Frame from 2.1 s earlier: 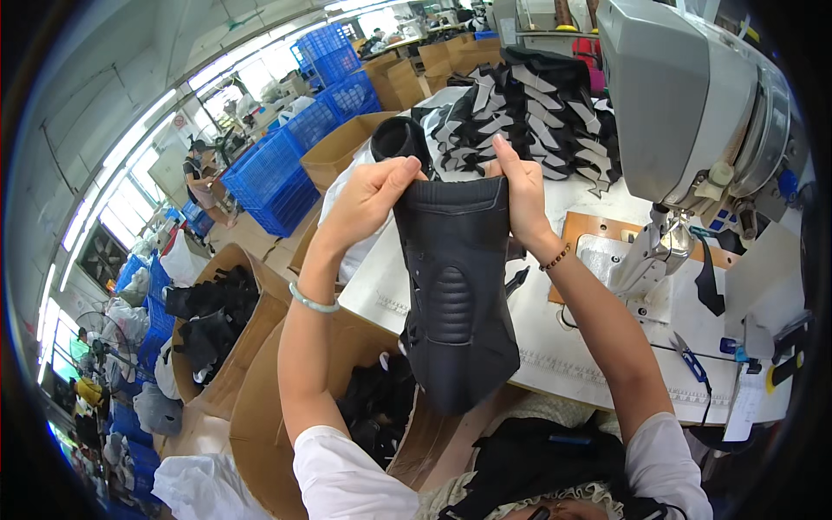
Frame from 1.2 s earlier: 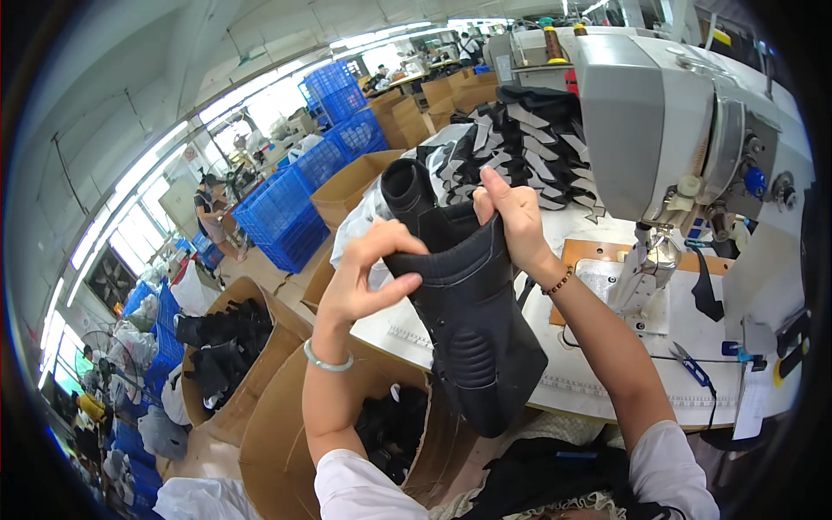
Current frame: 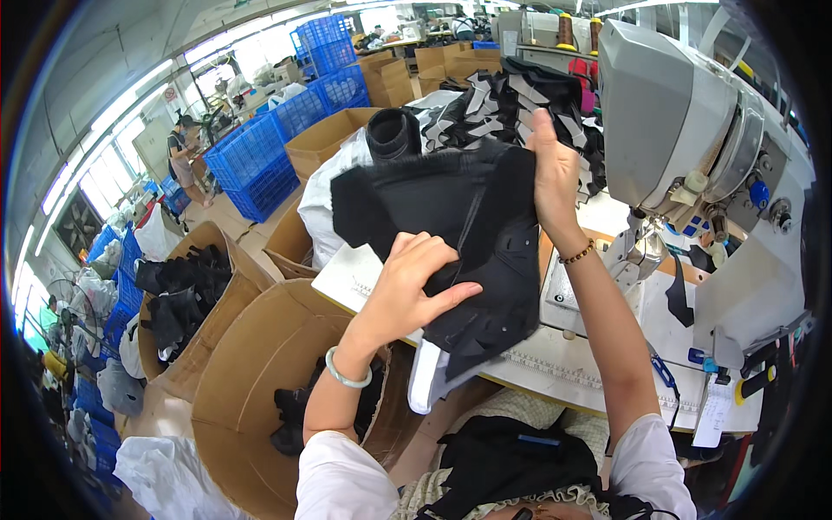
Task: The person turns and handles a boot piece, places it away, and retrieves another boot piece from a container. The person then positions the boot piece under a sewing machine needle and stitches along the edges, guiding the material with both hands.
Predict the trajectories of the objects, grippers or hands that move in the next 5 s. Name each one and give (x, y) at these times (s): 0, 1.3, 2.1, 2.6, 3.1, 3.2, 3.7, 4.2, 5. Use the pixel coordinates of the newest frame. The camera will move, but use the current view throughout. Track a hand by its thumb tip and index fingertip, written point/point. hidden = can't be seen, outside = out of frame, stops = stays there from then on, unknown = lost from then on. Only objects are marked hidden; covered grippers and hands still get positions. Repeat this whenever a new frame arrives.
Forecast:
black boot upper with ribbed cuff: (455, 253) (436, 238) (469, 292) (409, 317) (342, 343) (340, 341) (357, 335) (422, 317) (469, 283)
left hand: (475, 295)/(451, 270) (451, 306)/(454, 301) (483, 341)/(491, 332) (478, 313)/(456, 283) (280, 385)/(287, 341) (254, 394)/(269, 344) (260, 362)/(328, 306) (469, 417)/(500, 328) (551, 364)/(559, 342)
right hand: (542, 117)/(534, 169) (516, 195)/(503, 168) (515, 229)/(505, 198) (481, 268)/(473, 235) (382, 421)/(349, 385) (387, 417)/(350, 386) (412, 362)/(414, 304) (471, 328)/(463, 282) (482, 310)/(482, 289)

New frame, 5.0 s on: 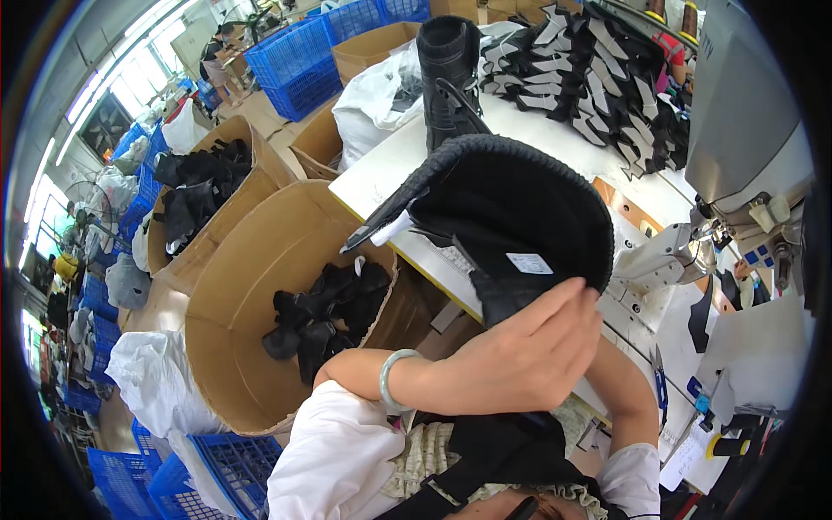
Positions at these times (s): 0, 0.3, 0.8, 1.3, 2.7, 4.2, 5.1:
black boot upper with ribbed cuff: (501, 221) (529, 155) (531, 164) (524, 166) (482, 216) (459, 171) (404, 241)
left hand: (567, 347)/(584, 325) (495, 306)/(513, 304) (471, 226)/(446, 212) (457, 231)/(442, 215) (543, 275)/(575, 258) (420, 131)/(413, 112) (264, 239)/(257, 213)
right hand: (506, 255)/(511, 232) (543, 219)/(567, 196) (555, 207)/(571, 189) (547, 209)/(569, 187) (560, 189)/(544, 201) (532, 225)/(539, 193) (424, 384)/(409, 357)

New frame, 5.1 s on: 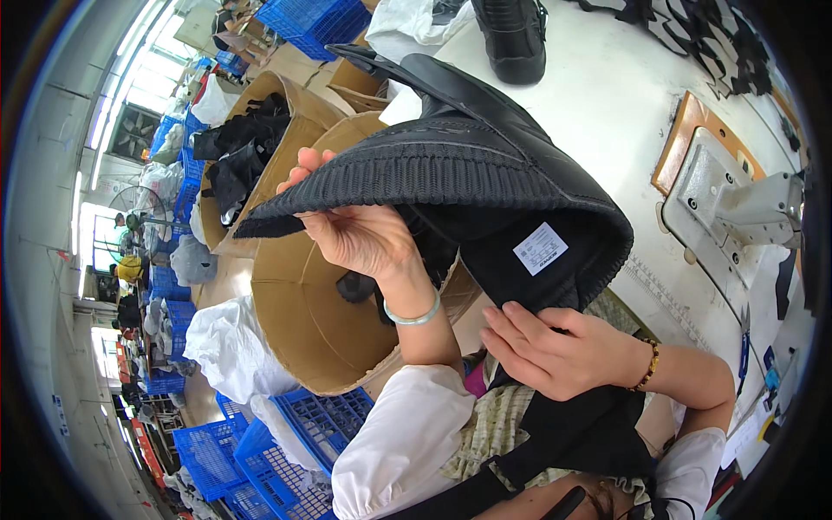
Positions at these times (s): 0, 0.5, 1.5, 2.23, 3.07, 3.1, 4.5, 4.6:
black boot upper with ribbed cuff: (487, 182) (524, 232) hidden hidden hidden hidden hidden hidden
black boot upper with white lining: hidden (390, 290) (390, 290) (394, 288) (398, 284) (398, 284) (236, 258) (238, 254)
left hand: (298, 211)/(282, 181) (515, 191)/(500, 136) (421, 310)/(418, 314) (434, 290)/(436, 288) (430, 285)/(428, 285) (429, 285)/(428, 285) (150, 312)/(168, 302) (125, 349)/(151, 343)
right hand: (519, 360)/(501, 329) (532, 381)/(515, 372) (561, 283)/(539, 274) (603, 239)/(549, 190) (615, 246)/(572, 196) (616, 247)/(574, 196) (561, 226)/(541, 176) (587, 234)/(583, 173)

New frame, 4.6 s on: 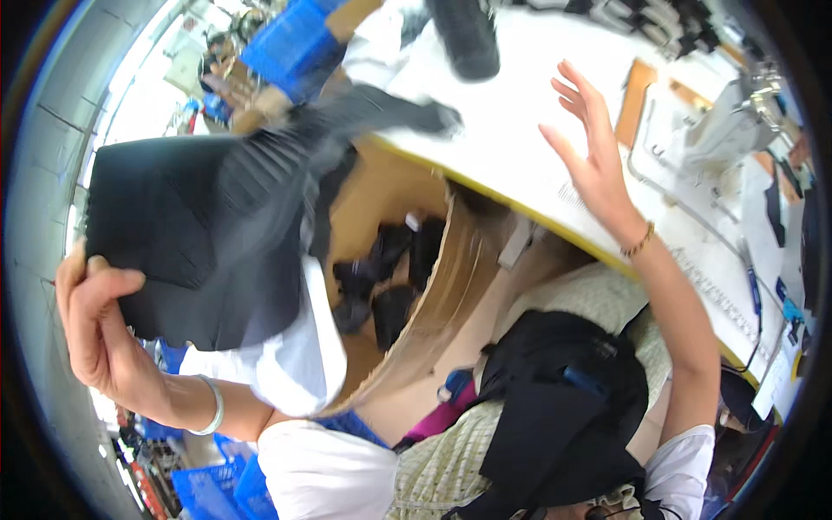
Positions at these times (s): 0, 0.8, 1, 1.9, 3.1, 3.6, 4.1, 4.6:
black boot upper with white lining: (221, 234) (569, 162) (585, 167) (585, 119) (653, 49) (666, 71) (676, 78) (681, 88)
left hand: (99, 279)/(124, 272) (609, 37)/(603, 46) (588, 3)/(599, 5) (481, 146)/(529, 147) (663, 25)/(656, 14) (668, 33)/(674, 29) (679, 46)/(684, 53) (695, 82)/(697, 82)
right hand: (555, 188)/(534, 124) (633, 85)/(624, 64) (633, 61)/(638, 73) (655, 72)/(652, 48) (759, 109)/(767, 98) (749, 91)/(756, 81) (761, 109)/(761, 102) (760, 112)/(757, 101)

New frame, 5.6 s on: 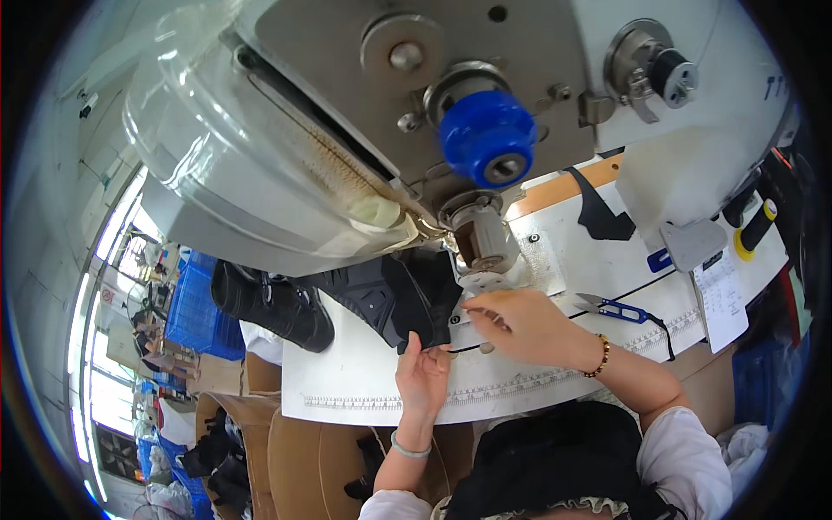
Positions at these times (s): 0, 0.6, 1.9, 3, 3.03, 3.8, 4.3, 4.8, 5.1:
black boot upper with white lining: (397, 296) (406, 301) (422, 250) (402, 220) (402, 219) (403, 227) (435, 247) (450, 269) (435, 280)
left hand: (408, 333)/(430, 324) (391, 361)/(410, 363) (400, 269)/(389, 234) (442, 274)/(435, 241) (442, 274)/(436, 242) (440, 273)/(429, 238) (419, 261)/(420, 229) (438, 281)/(440, 241) (446, 301)/(452, 254)
right hand: (471, 322)/(473, 309) (535, 177)/(523, 189) (507, 175)/(492, 175) (449, 202)/(446, 207) (448, 202)/(445, 207) (444, 207)/(442, 215) (502, 149)/(481, 156) (508, 164)/(491, 165) (497, 188)/(496, 194)

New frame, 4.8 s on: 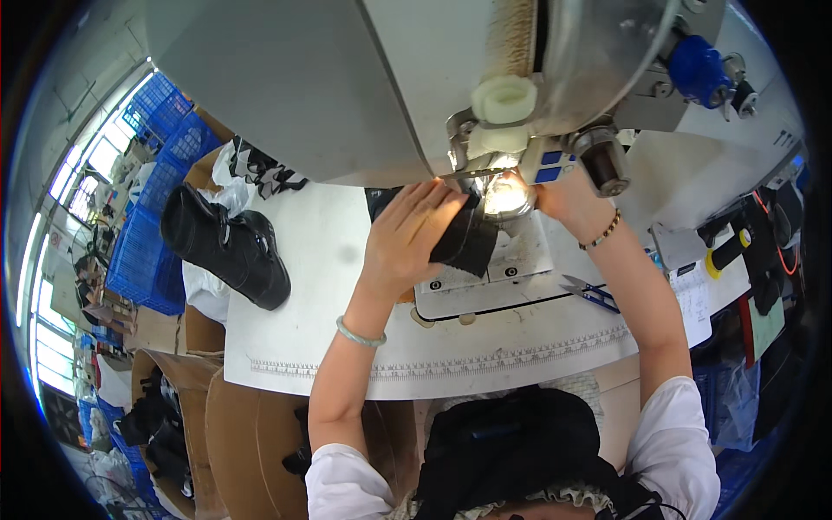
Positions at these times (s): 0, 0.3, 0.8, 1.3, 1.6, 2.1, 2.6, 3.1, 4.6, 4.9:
black boot upper with white lining: (449, 227) (434, 236) (426, 240) (432, 248) (432, 244) (429, 244) (431, 243) (426, 238) (429, 247) (428, 246)
left hand: (434, 239)/(455, 192) (443, 261)/(472, 206) (436, 272)/(463, 213) (446, 286)/(476, 227) (445, 284)/(477, 227) (436, 279)/(465, 225) (435, 270)/(468, 222) (431, 268)/(461, 217) (422, 283)/(462, 241) (415, 288)/(468, 243)
right hand: (524, 134)/(506, 131) (510, 154)/(509, 159) (518, 158)/(525, 174) (515, 168)/(516, 177) (502, 183)/(505, 176) (510, 185)/(513, 173) (522, 174)/(520, 165) (530, 187)/(523, 172) (535, 194)/(536, 189) (534, 191)/(533, 185)

